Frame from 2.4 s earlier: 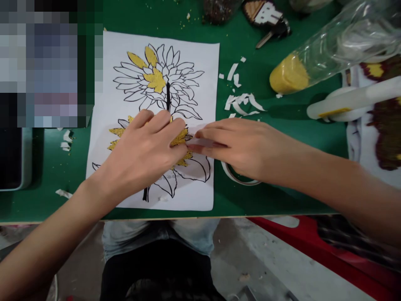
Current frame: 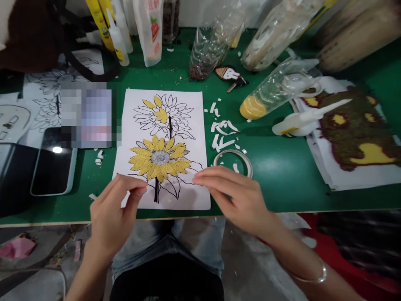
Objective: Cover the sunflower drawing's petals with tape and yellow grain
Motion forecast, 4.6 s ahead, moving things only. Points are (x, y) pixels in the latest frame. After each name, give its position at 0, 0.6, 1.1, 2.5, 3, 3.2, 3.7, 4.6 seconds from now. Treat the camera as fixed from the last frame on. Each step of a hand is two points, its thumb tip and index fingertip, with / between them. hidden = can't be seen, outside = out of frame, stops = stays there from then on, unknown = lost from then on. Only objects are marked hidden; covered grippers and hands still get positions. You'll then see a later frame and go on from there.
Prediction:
roll of white double-sided tape: (232, 168) (232, 168) (232, 168) (224, 185) (221, 184) (221, 189) (222, 192) (241, 165)
left hand: (139, 185)/(146, 188) (128, 195)/(142, 188) (102, 191)/(113, 177) (200, 210)/(191, 210) (181, 205)/(190, 209) (189, 204)/(187, 202) (193, 209)/(196, 218) (121, 211)/(170, 169)
right hand: (210, 182)/(191, 185) (204, 216)/(187, 214) (227, 188)/(222, 174) (213, 210)/(201, 204) (211, 208)/(196, 196) (210, 206)/(198, 195) (215, 211)/(198, 206) (229, 170)/(242, 146)

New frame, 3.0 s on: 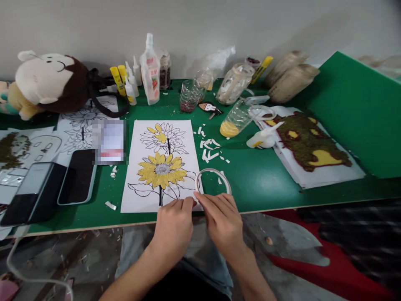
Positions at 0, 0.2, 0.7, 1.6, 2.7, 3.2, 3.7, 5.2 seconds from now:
roll of white double-sided tape: (214, 186) (214, 190) (214, 191) (227, 171) stops
short strip of white tape: hidden hidden hidden (167, 183) hidden (181, 195) (177, 194) (174, 195)
left hand: (183, 205)/(191, 208) (190, 203)/(188, 202) (192, 205)/(196, 214) (143, 196)/(173, 172) (163, 194)/(167, 180) (170, 199)/(176, 199) (170, 200)/(172, 190) (170, 194)/(163, 184)
right hand: (207, 204)/(194, 193) (206, 203)/(195, 193) (209, 203)/(196, 200) (218, 175)/(222, 154) (195, 195)/(190, 200) (191, 192)/(186, 181) (186, 194)/(181, 198) (180, 195)/(173, 197)

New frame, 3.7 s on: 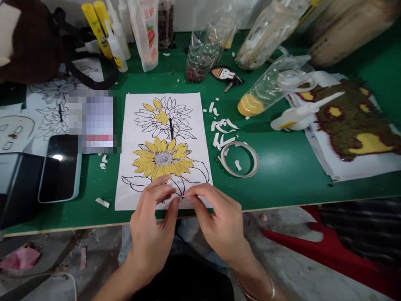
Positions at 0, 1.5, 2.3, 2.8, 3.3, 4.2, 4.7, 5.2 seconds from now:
short strip of white tape: (180, 195) (176, 198) (176, 199) (178, 200) (174, 192) (165, 188) (139, 146) (136, 145)
left hand: (171, 200)/(173, 190) (171, 195)/(162, 183) (172, 200)/(167, 187) (177, 202)/(161, 193) (167, 188)/(150, 180) (155, 188)/(146, 182) (135, 146)/(134, 139) (131, 149)/(123, 134)
right hand: (191, 195)/(185, 200) (184, 197)/(175, 200) (188, 196)/(174, 201) (185, 206)/(175, 214) (190, 202)/(186, 205) (176, 193)/(185, 169) (182, 162)/(165, 138) (152, 151)/(127, 128)

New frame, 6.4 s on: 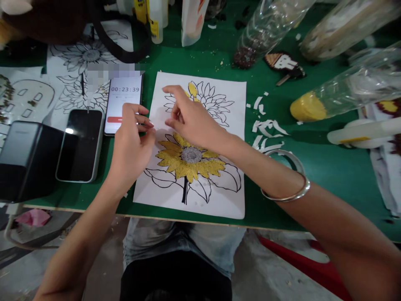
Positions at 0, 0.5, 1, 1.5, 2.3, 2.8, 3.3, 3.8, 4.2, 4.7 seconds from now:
short strip of white tape: (160, 131) (185, 139) (184, 142) stops
left hand: (156, 134)/(151, 116) (177, 139)/(175, 136) (175, 139)/(174, 135) (172, 140)/(174, 134) (170, 140)/(178, 135) (172, 141)/(180, 139) stops
right hand: (171, 125)/(160, 96) (201, 140)/(193, 109) (202, 144)/(190, 121) (202, 146)/(185, 128) (199, 149)/(180, 130) (199, 148)/(181, 129) (199, 147)/(184, 128) (201, 145)/(187, 127) (198, 147)/(183, 130) (198, 149)/(182, 131)

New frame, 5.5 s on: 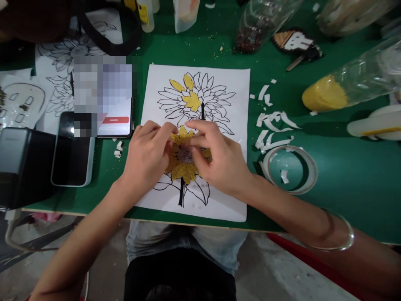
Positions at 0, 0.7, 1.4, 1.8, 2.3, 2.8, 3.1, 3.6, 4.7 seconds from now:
short strip of white tape: (177, 140) (176, 135) (179, 131) hidden hidden hidden hidden hidden hidden
left hand: (163, 140)/(176, 135) (164, 139)/(175, 132) (168, 140)/(174, 130) (171, 140)/(179, 128) (173, 140)/(179, 127) (157, 137)/(162, 127) (158, 147)/(175, 138) (159, 147)/(173, 138) (165, 147)/(179, 141)

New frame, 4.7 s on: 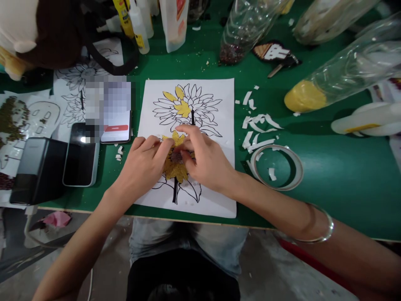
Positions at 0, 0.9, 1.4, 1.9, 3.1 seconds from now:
short strip of white tape: hidden (194, 120) (189, 123) (191, 130) (190, 135)
left hand: (159, 150)/(171, 145) (168, 143)/(174, 139) (183, 128)/(183, 113) (181, 134)/(184, 121) (181, 142)/(182, 150)
right hand: (186, 152)/(173, 132) (201, 127)/(195, 121) (199, 131)/(193, 124) (212, 119)/(197, 103) (199, 133)/(189, 143)

